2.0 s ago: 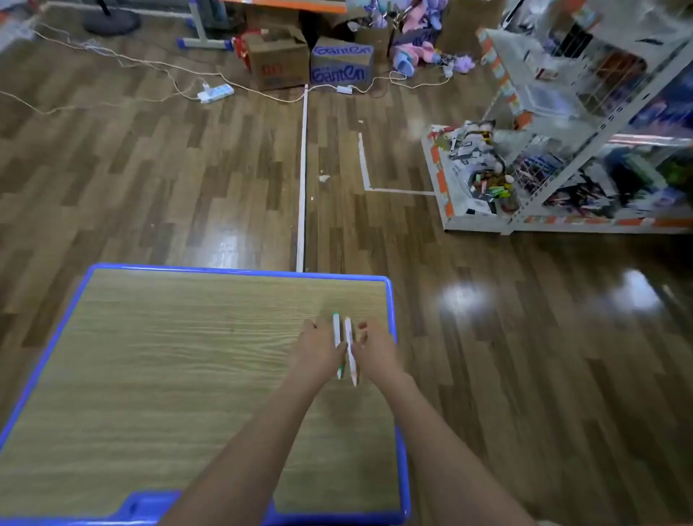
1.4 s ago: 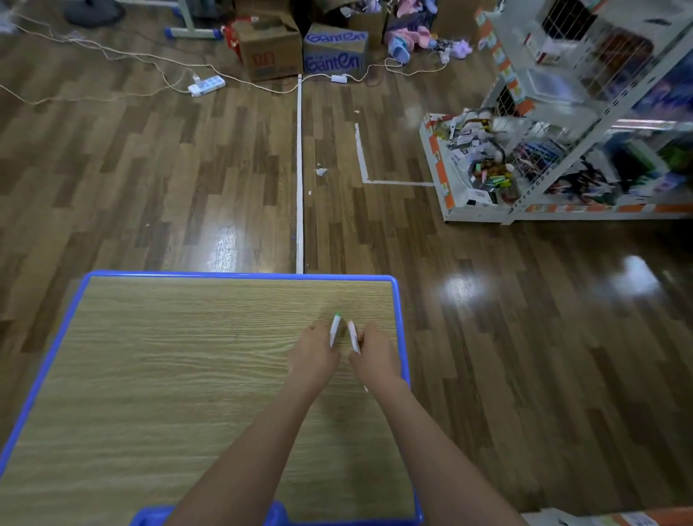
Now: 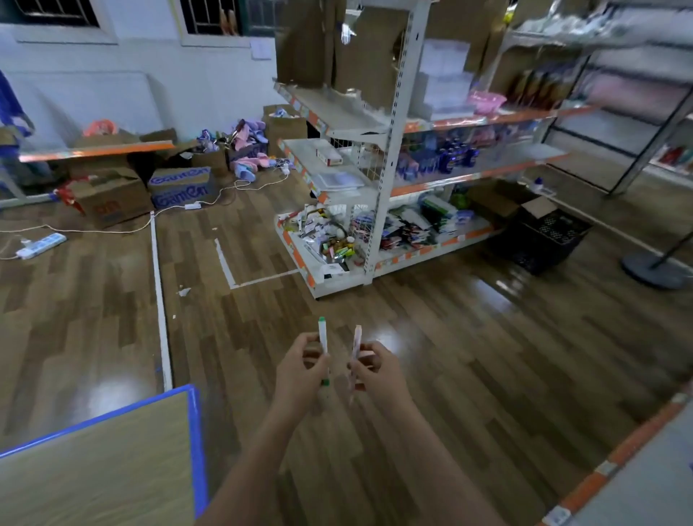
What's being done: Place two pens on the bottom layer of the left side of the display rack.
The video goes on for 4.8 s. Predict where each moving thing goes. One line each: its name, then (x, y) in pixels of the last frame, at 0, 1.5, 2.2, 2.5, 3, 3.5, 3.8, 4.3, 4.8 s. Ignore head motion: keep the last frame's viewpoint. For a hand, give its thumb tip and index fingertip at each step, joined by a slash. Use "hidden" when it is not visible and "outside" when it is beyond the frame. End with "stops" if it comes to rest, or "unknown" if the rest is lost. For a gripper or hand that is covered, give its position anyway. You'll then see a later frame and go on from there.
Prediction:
white pen with green cap: (324, 349) (418, 190) (458, 142) (460, 128) (461, 98) (456, 90) (452, 88) (439, 79) (433, 83)
white pen with peach cap: (355, 360) (439, 191) (475, 149) (475, 135) (470, 106) (466, 92) (463, 91) (449, 82) (439, 82)
left hand: (327, 353)/(326, 341) (420, 186)/(419, 178) (459, 141)/(458, 135) (461, 129)/(460, 123) (462, 97)/(461, 94) (455, 92)/(455, 86) (451, 89)/(450, 84) (437, 82)/(439, 76) (432, 86)/(433, 82)
right hand: (349, 361)/(350, 354) (437, 192)/(436, 190) (471, 150)/(471, 147) (472, 136)/(472, 133) (466, 108)/(467, 105) (462, 95)/(464, 92) (459, 93)/(462, 89) (446, 85)/(447, 82) (437, 86)/(437, 84)

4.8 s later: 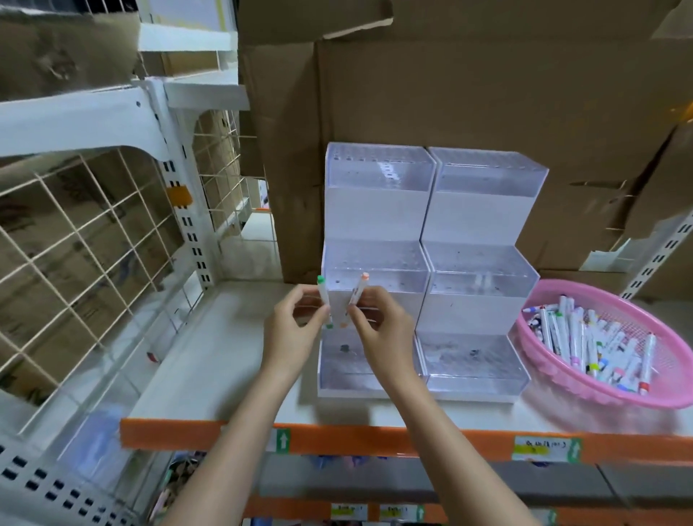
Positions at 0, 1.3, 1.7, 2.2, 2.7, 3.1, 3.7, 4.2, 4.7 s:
white pen with green cap: (326, 302) (331, 326) stops
white pen with peach cap: (355, 299) (348, 307) (346, 310) (341, 309) (343, 310) (341, 324) stops
left hand: (327, 306)/(328, 295) (332, 322)/(333, 307) (329, 317)/(331, 310) (323, 314)/(332, 303) (327, 340)/(328, 302) (328, 355)/(326, 300) (328, 354)/(325, 301) (331, 353)/(328, 301) (431, 371)/(425, 332)
right hand: (351, 306)/(352, 301) (347, 309)/(351, 280) (343, 308)/(348, 284) (335, 304)/(339, 284) (338, 303)/(345, 287) (337, 310)/(339, 300) (338, 312)/(345, 310) (340, 326)/(348, 301) (433, 361)/(439, 328)

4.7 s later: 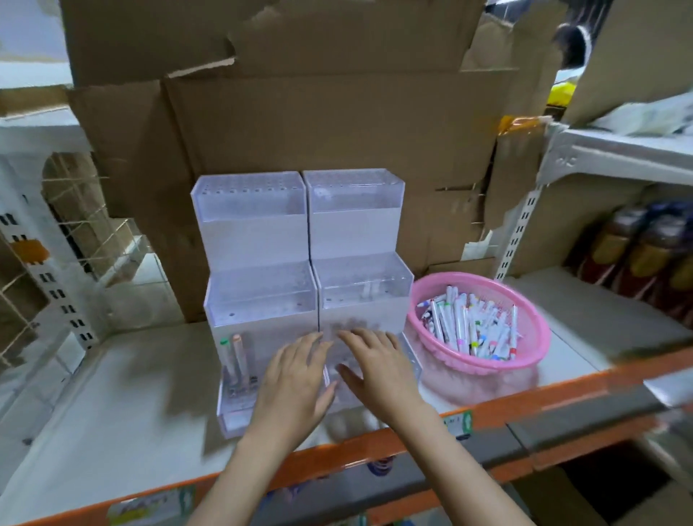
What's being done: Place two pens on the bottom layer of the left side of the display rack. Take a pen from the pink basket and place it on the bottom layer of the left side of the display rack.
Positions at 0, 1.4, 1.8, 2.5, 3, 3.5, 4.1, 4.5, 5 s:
white pen with pink cap: hidden hidden hidden hidden (449, 312) (446, 288) (300, 327) (253, 329) (250, 335)
white pen with yellow cap: hidden hidden hidden hidden (461, 317) (448, 288) (324, 327) (278, 331) (269, 327)
left hand: (334, 383)/(326, 347) (469, 322)/(467, 323) (464, 325)/(465, 317) (463, 323)/(455, 315) (460, 323)/(453, 309) (463, 296)/(463, 262) (307, 328)/(305, 293) (261, 324)/(251, 298) (254, 328)/(243, 311)
right hand: (338, 373)/(340, 340) (476, 321)/(491, 322) (485, 332)/(483, 334) (465, 323)/(465, 320) (469, 329)/(483, 331) (456, 296)/(455, 259) (331, 329)/(317, 295) (280, 334)/(266, 303) (268, 326)/(263, 301)

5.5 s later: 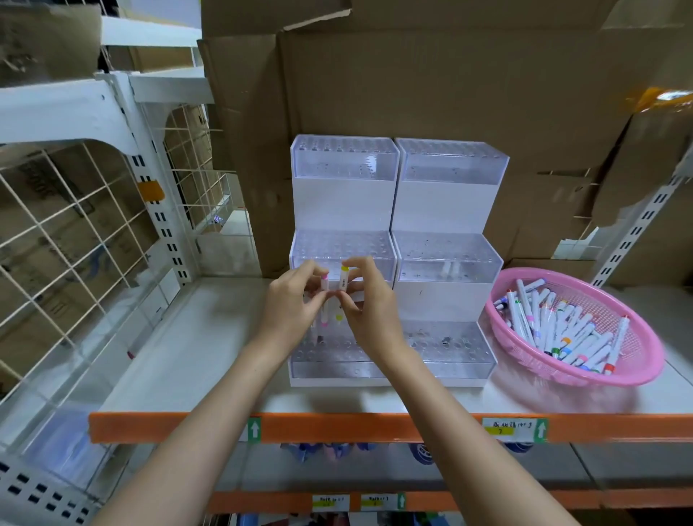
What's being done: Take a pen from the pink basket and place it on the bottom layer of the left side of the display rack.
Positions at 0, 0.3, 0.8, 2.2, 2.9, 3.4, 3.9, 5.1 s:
white pen with pink cap: (325, 298) (324, 313) (321, 317) (324, 318) stops
white pen with yellow cap: (342, 293) (343, 293) (341, 293) (335, 318) (336, 326) stops
white pen with red cap: hidden hidden hidden hidden hidden hidden (544, 337) (496, 283)
white pen with orange cap: hidden hidden hidden hidden hidden hidden (550, 325) (508, 282)
left hand: (329, 292)/(323, 279) (329, 299)/(322, 295) (321, 299)/(322, 290) (305, 311)/(321, 292) (524, 337)/(522, 325) (521, 314)/(520, 313) (527, 312)/(529, 303) (497, 277)/(505, 255)
right hand: (338, 290)/(343, 266) (339, 288)/(343, 269) (339, 286)/(343, 272) (332, 301)/(339, 286) (539, 329)/(544, 310) (546, 325)/(561, 328) (554, 321)/(552, 298) (507, 284)/(509, 245)

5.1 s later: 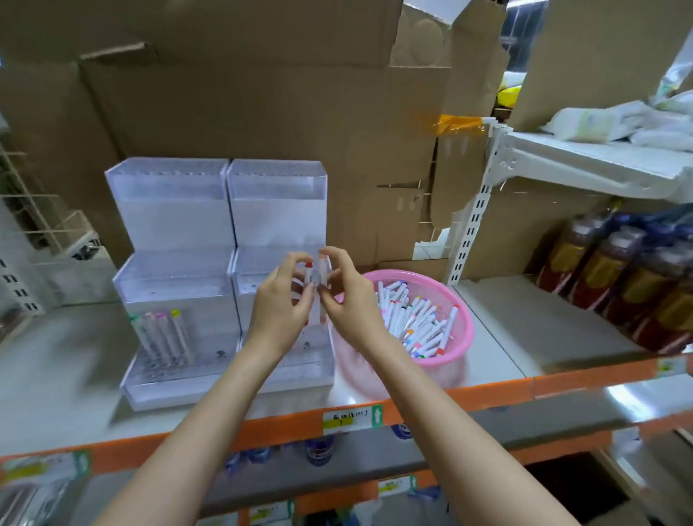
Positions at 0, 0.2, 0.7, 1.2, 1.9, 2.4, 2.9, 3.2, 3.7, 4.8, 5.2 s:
white pen with red cap: (307, 289) (252, 297) (177, 304) (185, 315) (189, 318) (189, 318) (187, 317) (181, 314) (191, 318) (194, 332) (191, 335)
white pen with orange cap: (323, 286) (275, 292) (202, 300) (195, 306) (196, 308) (200, 309) (202, 310) (200, 309) (200, 310) (199, 311) (198, 317)
left hand: (311, 283)/(312, 263) (254, 286)/(252, 267) (173, 292)/(162, 275) (179, 304)/(170, 294) (185, 301)/(175, 296) (183, 297)/(174, 293) (180, 306)/(170, 301) (170, 297)/(165, 292) (186, 301)/(181, 296) (172, 328)/(182, 307) (156, 329)/(176, 312)
right hand: (323, 288)/(320, 253) (272, 289)/(268, 255) (195, 298)/(190, 265) (188, 300)/(186, 275) (191, 301)/(184, 280) (193, 304)/(190, 282) (198, 305)/(193, 281) (197, 303)/(191, 281) (196, 303)/(190, 282) (194, 305)/(193, 283) (190, 303)/(192, 293)

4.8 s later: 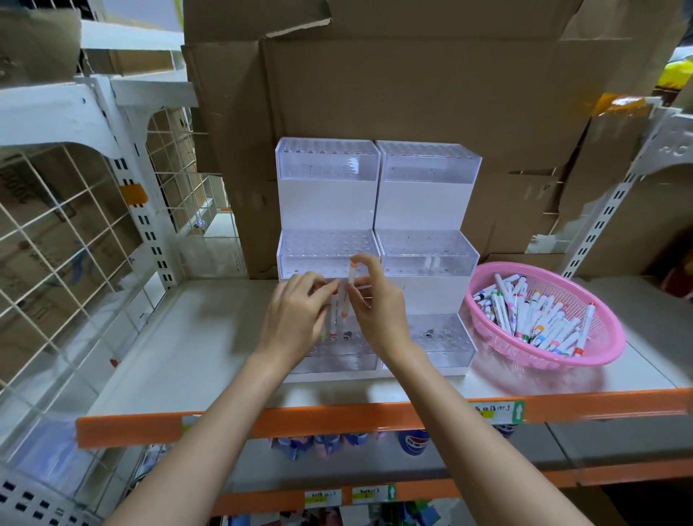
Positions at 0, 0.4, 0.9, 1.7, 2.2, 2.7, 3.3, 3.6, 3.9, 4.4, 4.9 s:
white pen with orange cap: (349, 291) (346, 296) (343, 313) stops
white pen with magenta cap: hidden hidden hidden hidden hidden hidden hidden hidden hidden (514, 306) (531, 266)
white pen with dark cap: hidden hidden hidden hidden hidden hidden hidden hidden hidden (547, 311) (540, 273)
left hand: (323, 306)/(333, 285) (314, 306)/(328, 290) (310, 308)/(329, 291) (397, 328)/(405, 301) (551, 330)/(548, 313) (510, 301)/(507, 301) (509, 308)/(505, 306) (506, 321)/(513, 311) (513, 321)/(520, 318) (517, 318)/(517, 284) (536, 272)/(544, 241)
right hand: (349, 284)/(351, 263) (343, 282)/(346, 273) (346, 284)/(347, 286) (412, 309)/(417, 289) (551, 320)/(555, 301) (553, 319)/(546, 318) (534, 314)/(547, 311) (540, 321)/(537, 316) (537, 320)/(550, 317) (543, 324)/(556, 319) (531, 276)/(545, 242)

